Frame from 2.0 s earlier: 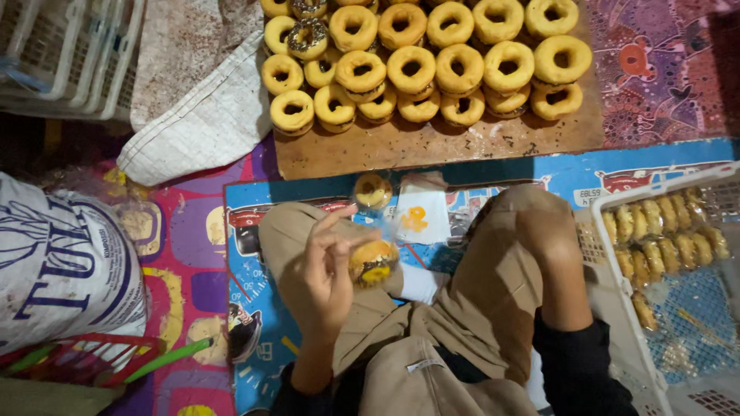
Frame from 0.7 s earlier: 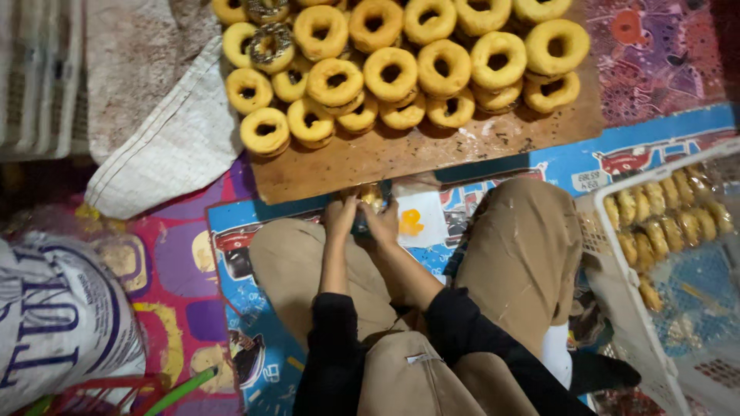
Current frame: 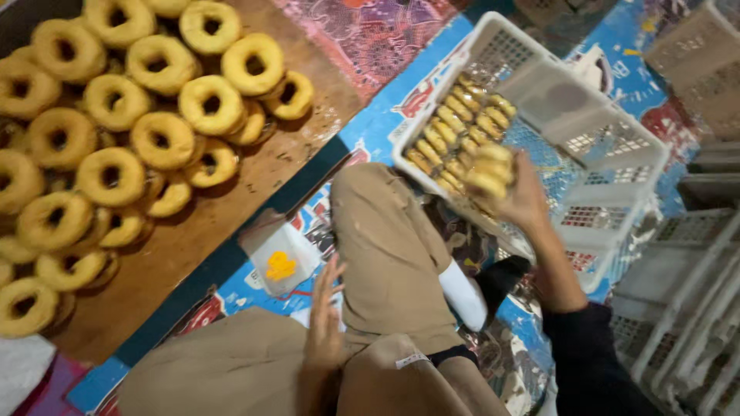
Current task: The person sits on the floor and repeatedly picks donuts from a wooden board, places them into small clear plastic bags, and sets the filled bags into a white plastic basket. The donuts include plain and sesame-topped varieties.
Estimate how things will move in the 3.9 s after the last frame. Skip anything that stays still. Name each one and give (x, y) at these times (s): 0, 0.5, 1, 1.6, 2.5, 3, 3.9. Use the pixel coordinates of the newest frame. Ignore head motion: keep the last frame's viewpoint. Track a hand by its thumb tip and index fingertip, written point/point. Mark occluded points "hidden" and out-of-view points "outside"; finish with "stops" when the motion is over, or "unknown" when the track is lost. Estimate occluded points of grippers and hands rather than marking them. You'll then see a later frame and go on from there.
bagged sprinkle donut: (494, 159) (484, 164) (426, 202) stops
bagged donut: (489, 174) (481, 176) (421, 214) stops
yellow donut with chocolate sprinkles: (253, 64) (253, 64) (253, 64) (253, 64) (239, 72) (280, 274) (286, 267)
clear plastic bag with yellow logo: hidden hidden (245, 279) (239, 263) (221, 315) (204, 314) (178, 322)
left hand: (332, 312)/(328, 262) (233, 330)/(236, 308) (256, 285)/(216, 286) (237, 261)/(240, 252) (180, 322)/(194, 305) (165, 331)/(180, 299) (191, 309)/(189, 301)
right hand: (471, 195)/(496, 156) (476, 176)/(495, 141) (256, 272)/(238, 257) (260, 266)/(248, 260) (214, 116)/(201, 51) (248, 327)/(244, 288) (262, 319)/(245, 285)

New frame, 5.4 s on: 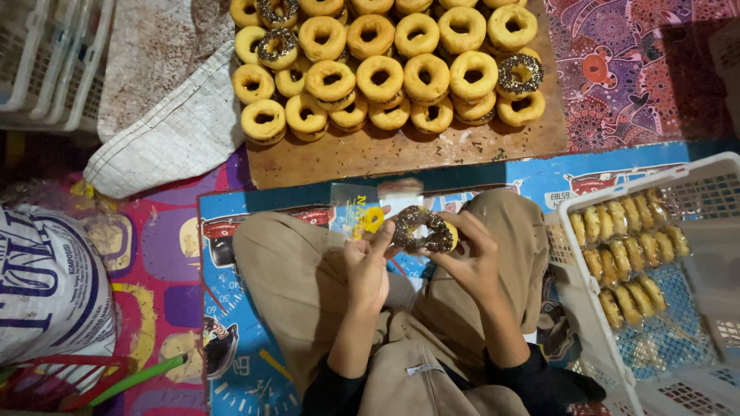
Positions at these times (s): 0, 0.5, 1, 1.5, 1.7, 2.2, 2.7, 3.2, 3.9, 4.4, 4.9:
yellow donut with chocolate sprinkles: (424, 232) (407, 235) (380, 227) (428, 307) (419, 239) (375, 252) (326, 225) (350, 211) (352, 201) stops
yellow donut with chocolate sprinkles: (474, 75) (474, 75) (474, 75) (474, 75) (474, 75) (474, 75) (474, 75) (474, 75) (474, 75) (481, 70) (450, 181)
clear plastic bag with yellow logo: (363, 216) (376, 233) (373, 230) (429, 306) (419, 242) (377, 252) (327, 223) (350, 213) (352, 203) stops
clear plastic bag with yellow logo: hidden hidden hidden hidden hidden hidden hidden (401, 222) (426, 207) (362, 217) (368, 209)
left hand: (389, 225)/(386, 211) (391, 236)/(393, 208) (384, 241)/(401, 213) (426, 268)/(422, 262) (418, 280)/(415, 272) (366, 266)/(364, 263) (303, 223)/(297, 223) (339, 214)/(321, 203) (441, 243)/(445, 220) (342, 217)/(347, 209) (351, 212)/(361, 206)
right hand: (423, 250)/(438, 214) (429, 258)/(429, 217) (435, 259)/(425, 233) (451, 271)/(443, 253) (450, 282)/(438, 269) (463, 200)/(467, 175) (347, 212)/(349, 217) (397, 212)/(405, 209) (426, 238)/(424, 210) (454, 106)/(496, 66) (447, 212)/(462, 174)

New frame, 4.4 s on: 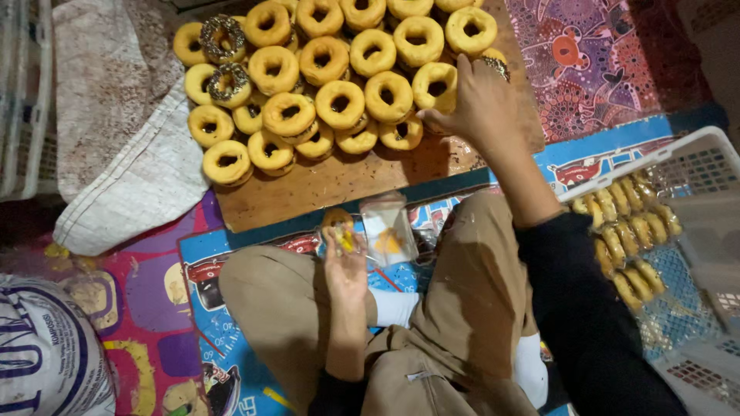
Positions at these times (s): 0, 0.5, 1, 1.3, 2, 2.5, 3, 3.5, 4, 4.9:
yellow donut with chocolate sprinkles: (437, 88) (421, 209) (361, 244) (347, 251) (363, 298) (317, 327) (298, 279) (332, 217) stops
clear plastic bag with yellow logo: (345, 239) (350, 233) (344, 240) (341, 248) (364, 298) (317, 324) (299, 283) (332, 219) stops
clear plastic bag with yellow logo: hidden hidden hidden hidden hidden hidden hidden (386, 231) (382, 231) (316, 229)
left hand: (326, 239)/(330, 230) (334, 234)/(344, 226) (342, 240)/(346, 205) (351, 243)/(340, 211) (386, 307)/(379, 303) (301, 268)/(298, 263) (280, 284)/(263, 284) (334, 224)/(316, 222) (418, 245)/(405, 223) (292, 229)/(302, 215)
right hand: (420, 118)/(456, 73) (427, 230)/(436, 189) (384, 254)/(385, 211) (377, 268)/(383, 251) (411, 315)/(398, 303) (408, 255)/(390, 226) (323, 282)/(328, 294) (389, 211)/(392, 215) (412, 240)/(401, 208) (376, 112)/(393, 58)

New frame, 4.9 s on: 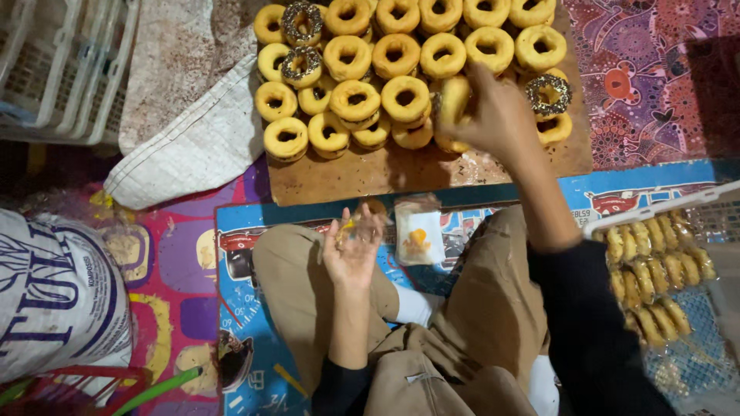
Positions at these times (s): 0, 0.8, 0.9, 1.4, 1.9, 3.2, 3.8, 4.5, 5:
yellow donut with chocolate sprinkles: hidden hidden hidden hidden hidden hidden (450, 277) (703, 339) (691, 329)
yellow donut with chocolate sprinkles: (371, 213) (371, 213) (371, 213) (371, 213) (371, 213) hidden (455, 266) (726, 331) (707, 327)
yellow donut with chocolate sprinkles: (453, 104) (394, 264) (389, 247) (420, 283) (432, 282) (374, 220) (464, 255) outside (723, 324)
clear plastic bag with yellow logo: hidden hidden hidden hidden hidden hidden (480, 281) (716, 340) hidden
clear plastic bag with yellow logo: (371, 213) (371, 213) (371, 213) (371, 213) (371, 213) hidden (455, 266) (725, 331) hidden
clear plastic bag with yellow logo: (355, 229) (359, 238) (383, 242) (414, 283) (431, 284) (374, 222) (466, 255) outside hidden
left hand: (332, 225)/(344, 213) (366, 255)/(383, 201) (388, 257)/(401, 206) (374, 268)/(356, 241) (426, 305)/(418, 313) (363, 223)/(344, 207) (416, 255)/(432, 255) (392, 247)/(403, 241) (418, 268)/(394, 241)
right hand: (441, 125)/(468, 76) (408, 289)/(411, 242) (414, 276)/(426, 239) (422, 313)/(416, 304) (435, 323)/(431, 308) (373, 224)/(382, 234) (436, 290)/(462, 248) (737, 348)/outside (453, 265)/(451, 242)

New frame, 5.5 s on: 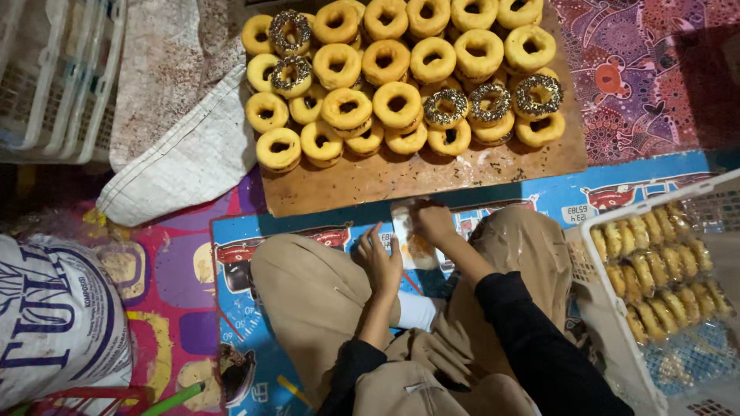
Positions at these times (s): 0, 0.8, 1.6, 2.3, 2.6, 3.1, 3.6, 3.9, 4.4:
yellow donut with chocolate sprinkles: (397, 104) (397, 104) (407, 258) (389, 237) (360, 233) (387, 236) (420, 330) (427, 284) (393, 308)
clear plastic bag with yellow logo: (415, 237) (355, 221) (347, 231) (360, 238) (342, 239) (378, 244) (423, 343) (433, 299) (397, 319)
left hand: (397, 238)/(381, 224) (326, 208)/(335, 199) (321, 227)/(334, 218) (327, 242)/(330, 213) (348, 237)/(345, 194) (339, 244)/(351, 225) (428, 303)/(412, 280) (423, 303)/(411, 299) (396, 321)/(394, 319)
right hand: (412, 218)/(412, 212) (382, 228)/(377, 196) (416, 283)/(428, 250) (400, 261)/(408, 225) (386, 262)/(381, 225) (390, 262)/(393, 250) (432, 301)/(427, 287) (459, 323)/(447, 304) (442, 295)/(429, 287)

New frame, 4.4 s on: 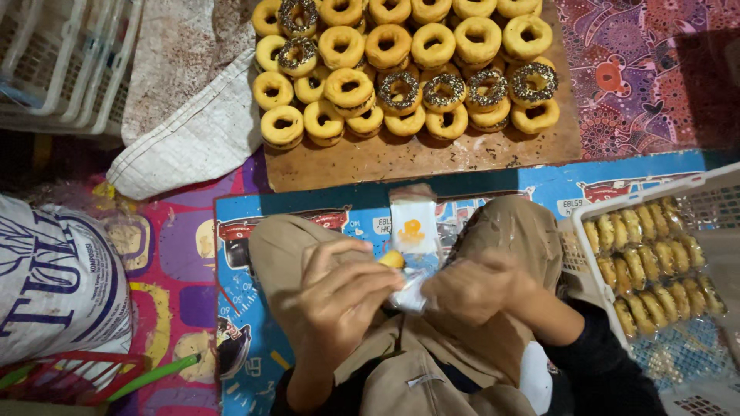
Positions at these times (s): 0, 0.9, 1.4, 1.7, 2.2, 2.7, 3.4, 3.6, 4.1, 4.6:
yellow donut with chocolate sprinkles: (390, 261) (329, 241) (373, 209) stops
yellow donut with chocolate sprinkles: (348, 87) (348, 87) (348, 87) (348, 87) (348, 87) (331, 84) (372, 217) (370, 223) (425, 265) (378, 271)
clear plastic bag with yellow logo: (392, 263) (328, 246) (373, 212) stops
clear plastic bag with yellow logo: hidden (415, 224) (406, 225) (435, 226) (458, 223) (307, 227) (372, 218) (369, 221) (427, 261) (379, 268)
left hand: (391, 279)/(390, 272) (313, 245)/(296, 239) (384, 212)/(371, 200) (447, 250)/(456, 246) (413, 233)/(415, 206) (284, 225)/(290, 217) (350, 215)/(357, 194) (361, 218)/(349, 186) (425, 262)/(415, 254) (373, 261)/(371, 255)
right hand: (438, 267)/(425, 257) (376, 238)/(379, 240) (411, 224)/(410, 225) (436, 249)/(429, 230) (441, 253)/(433, 220) (320, 100)/(356, 80) (394, 246)/(401, 209) (410, 242)/(409, 218) (453, 258)/(445, 244) (499, 184)/(505, 177)

